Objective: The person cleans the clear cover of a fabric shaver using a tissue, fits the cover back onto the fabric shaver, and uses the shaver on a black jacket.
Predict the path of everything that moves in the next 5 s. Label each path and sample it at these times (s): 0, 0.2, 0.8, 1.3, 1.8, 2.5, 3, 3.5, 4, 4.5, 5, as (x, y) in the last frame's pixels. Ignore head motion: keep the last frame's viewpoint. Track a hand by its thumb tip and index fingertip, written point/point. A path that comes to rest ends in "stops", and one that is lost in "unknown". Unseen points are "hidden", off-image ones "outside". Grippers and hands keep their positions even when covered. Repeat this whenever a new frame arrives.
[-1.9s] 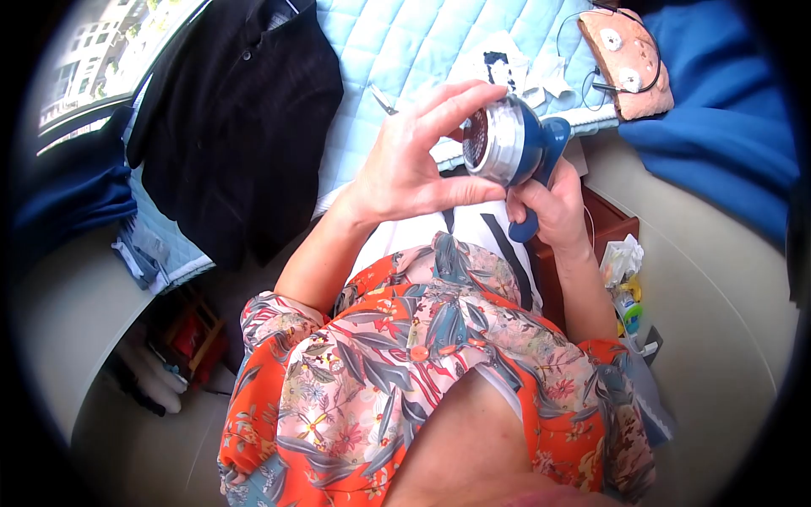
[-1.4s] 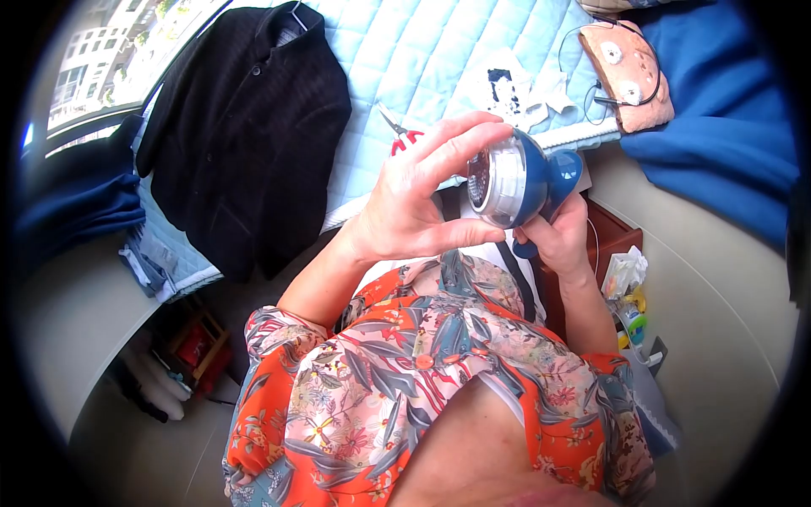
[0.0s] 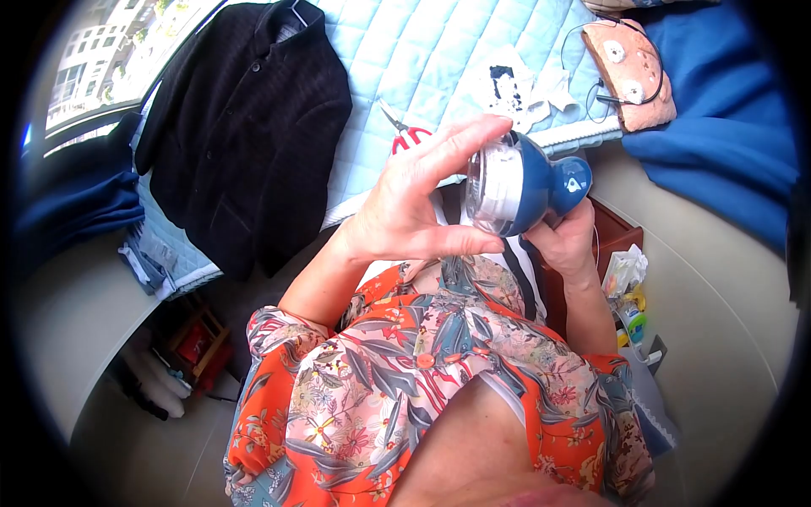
clear round shaver cover: (494, 186) (493, 189) (498, 194) (495, 188) (489, 182) (487, 185) (485, 183) (484, 182) (488, 175) (489, 169) (489, 182)
left hand: (496, 259)/(509, 129) (496, 261)/(508, 130) (499, 264)/(510, 132) (494, 262)/(505, 127) (494, 255)/(498, 123) (493, 252)/(496, 125) (490, 248)/(493, 126) (488, 246)/(484, 126) (486, 243)/(497, 116) (484, 213)/(481, 129) (486, 183)/(477, 177)
right hand: (519, 212)/(526, 190) (518, 213)/(527, 193) (522, 217)/(531, 193) (521, 213)/(528, 188) (517, 214)/(525, 186) (511, 213)/(519, 188) (512, 215)/(518, 189) (512, 215)/(520, 195) (513, 204)/(519, 172) (513, 204)/(521, 179) (511, 210)/(526, 186)

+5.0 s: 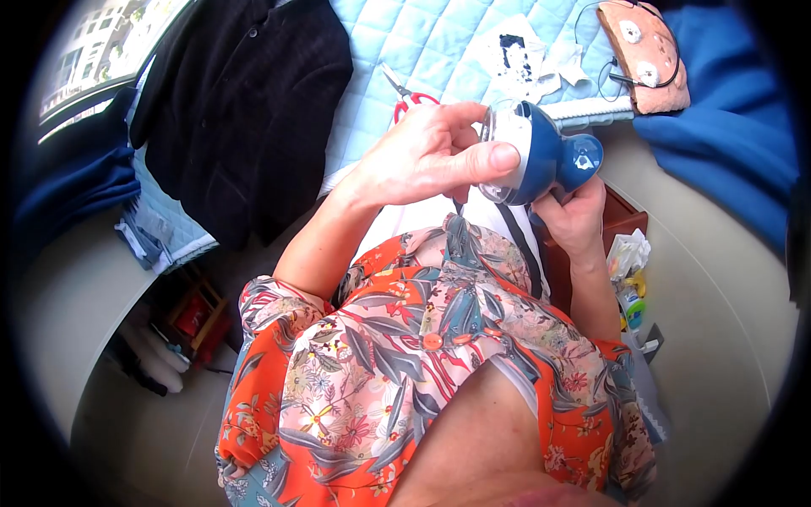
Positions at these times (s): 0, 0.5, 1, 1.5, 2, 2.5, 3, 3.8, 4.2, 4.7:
blue fabric shaver: (549, 156) (552, 153) (550, 155) (551, 153) (555, 149) (563, 109) (470, 64) (484, 46) (454, 24) (264, 20)
clear round shaver cover: (506, 151) (507, 145) (507, 150) (509, 149) (518, 141) (548, 87) (455, 53) (469, 38) (435, 22) (239, 37)
left hand: (505, 150)/(490, 146) (509, 180)/(506, 93) (510, 208)/(516, 97) (519, 203)/(517, 95) (504, 173)/(497, 92) (393, 108)/(389, 101) (409, 124)/(403, 116) (261, 226)/(246, 208) outside (190, 484)/(183, 482)
right hand: (525, 183)/(542, 159) (528, 184)/(537, 155) (529, 185)/(540, 164) (533, 185)/(538, 157) (533, 176)/(536, 157) (554, 123)/(554, 126) (467, 73)/(471, 77) (479, 61)/(495, 69) (461, 50)/(462, 48) (274, 12)/(276, 30)

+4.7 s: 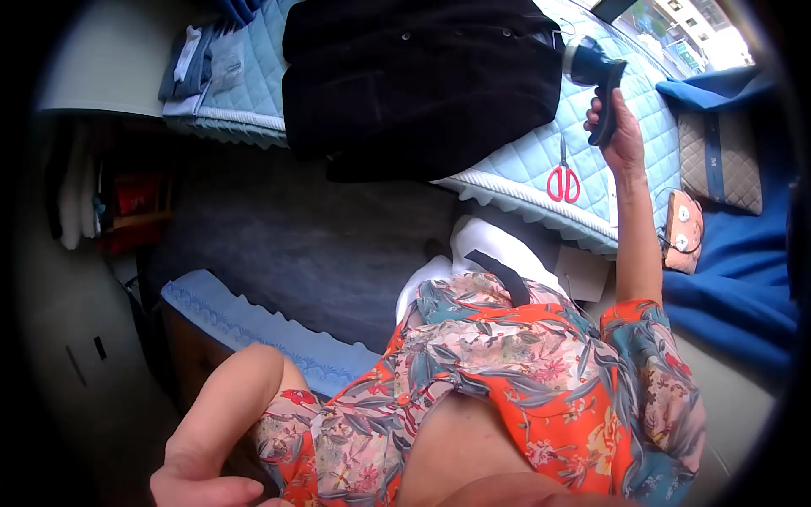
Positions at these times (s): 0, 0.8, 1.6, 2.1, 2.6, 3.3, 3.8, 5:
blue fabric shaver: (602, 80) (468, 37) (356, 42) (405, 36) (519, 40) (477, 49) (433, 48) (285, 52)
left hand: outside (308, 109)/(310, 102) (293, 79)/(281, 79) (285, 71)/(288, 76) (279, 75)/(282, 78) (275, 75)/(278, 78) (275, 73)/(278, 77) (283, 74)/(289, 77)
right hand: (619, 91)/(596, 90) (479, 37)/(474, 55) (355, 41)/(373, 55) (404, 34)/(417, 49) (520, 35)/(528, 51) (479, 46)/(491, 62) (436, 45)/(448, 61) (284, 51)/(304, 58)

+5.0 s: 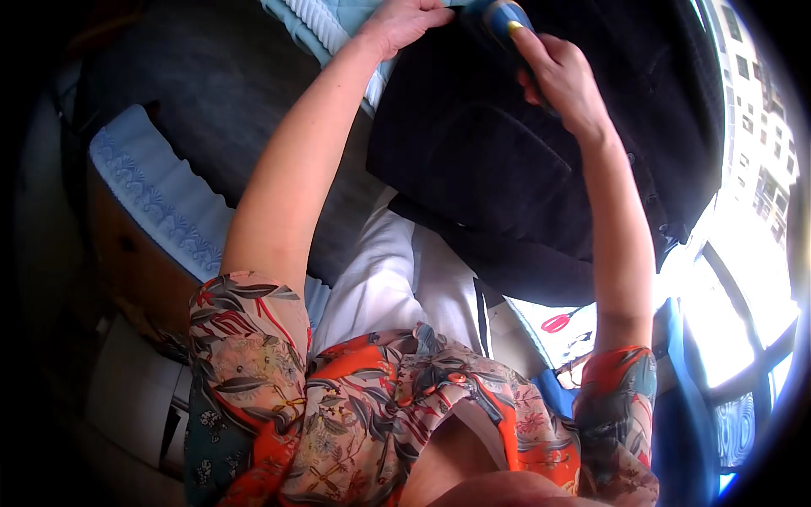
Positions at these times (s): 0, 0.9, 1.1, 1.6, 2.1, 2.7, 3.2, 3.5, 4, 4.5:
blue fabric shaver: (507, 22) (486, 20) (539, 85) (556, 144) (573, 161) (580, 148) (587, 222) (613, 259) (630, 230) (588, 246)
left hand: (446, 15)/(448, 24) (436, 19)/(446, 20) (432, 1)/(450, 9) (442, 6)/(462, 23) (441, 8)/(458, 24) (449, 17)/(445, 11) outside outside outside outside
right hand: (514, 31)/(518, 62) (494, 27)/(506, 56) (546, 83)/(546, 110) (560, 149)/(558, 171) (579, 170)/(569, 186) (585, 162)/(570, 174) (593, 241)/(582, 247) (614, 268)/(603, 274) (632, 241)/(614, 244) (593, 256)/(576, 263)

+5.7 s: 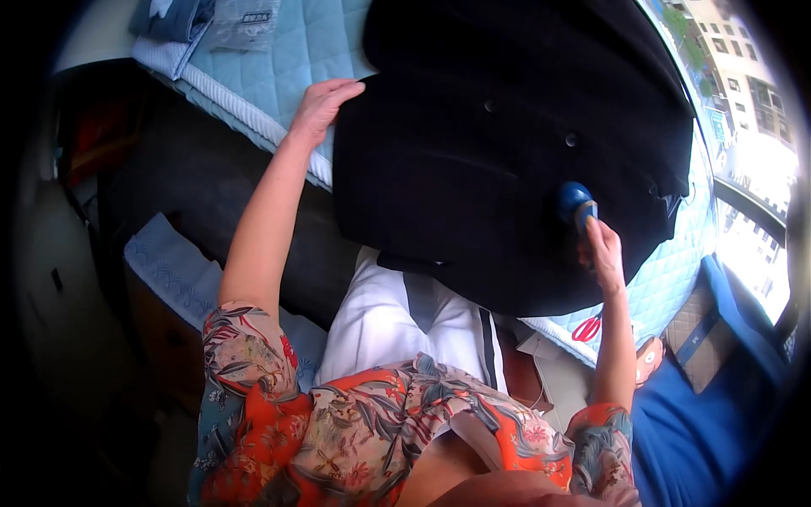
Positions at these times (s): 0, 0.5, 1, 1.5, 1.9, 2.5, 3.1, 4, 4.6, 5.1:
blue fabric shaver: (582, 212) (480, 58) (435, 56) (445, 29) (497, 49) (410, 27) (449, 23) (655, 107) (688, 134) (698, 151)
left hand: (360, 85)/(362, 85) (396, 56)/(402, 41) (409, 54)/(419, 37) (405, 53)/(415, 40) (403, 53)/(414, 37) (392, 52)/(405, 37) (386, 55)/(384, 59) (375, 59)/(378, 57) outside outside
right hand: (590, 217)/(581, 235) (493, 63)/(489, 93) (442, 48)/(454, 89) (453, 24)/(465, 60) (497, 46)/(515, 79) (415, 21)/(444, 51) (447, 23)/(472, 49) (661, 101)/(656, 128) (693, 130)/(684, 152) (704, 156)/(695, 175)

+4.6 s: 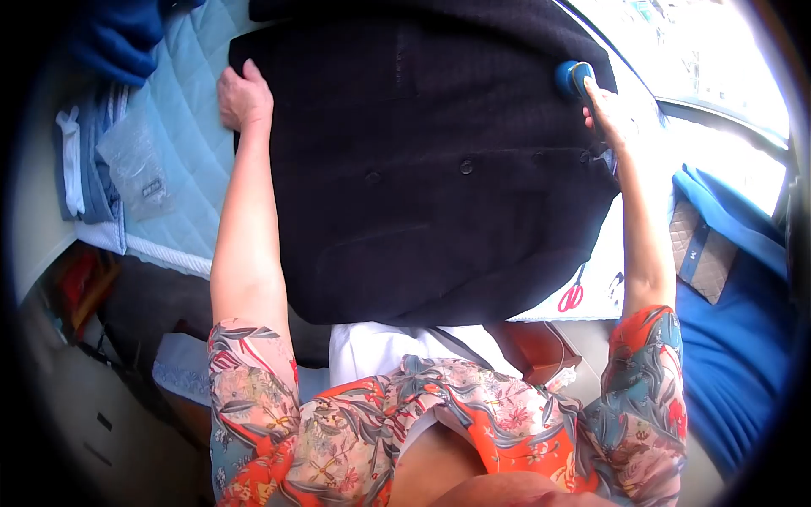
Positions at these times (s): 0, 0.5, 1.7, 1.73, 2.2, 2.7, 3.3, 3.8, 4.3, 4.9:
blue fabric shaver: (579, 82) (596, 94) (558, 93) (534, 90) (585, 115) (602, 119) (633, 107) (562, 86) (489, 108) (474, 98)
left hand: (251, 60)/(230, 71) (231, 55)/(225, 69) (222, 60)/(216, 71) (221, 60)/(216, 71) (216, 61)/(212, 72) (225, 56)/(218, 68) stops
right hand: (583, 77)/(582, 101) (604, 99)/(603, 119) (567, 102)/(563, 113) (546, 104)/(544, 114) (595, 118)/(598, 134) (613, 122)/(613, 140) (641, 103)/(629, 118) (576, 90)/(567, 107) (506, 115)/(510, 135) (497, 103)/(496, 121)

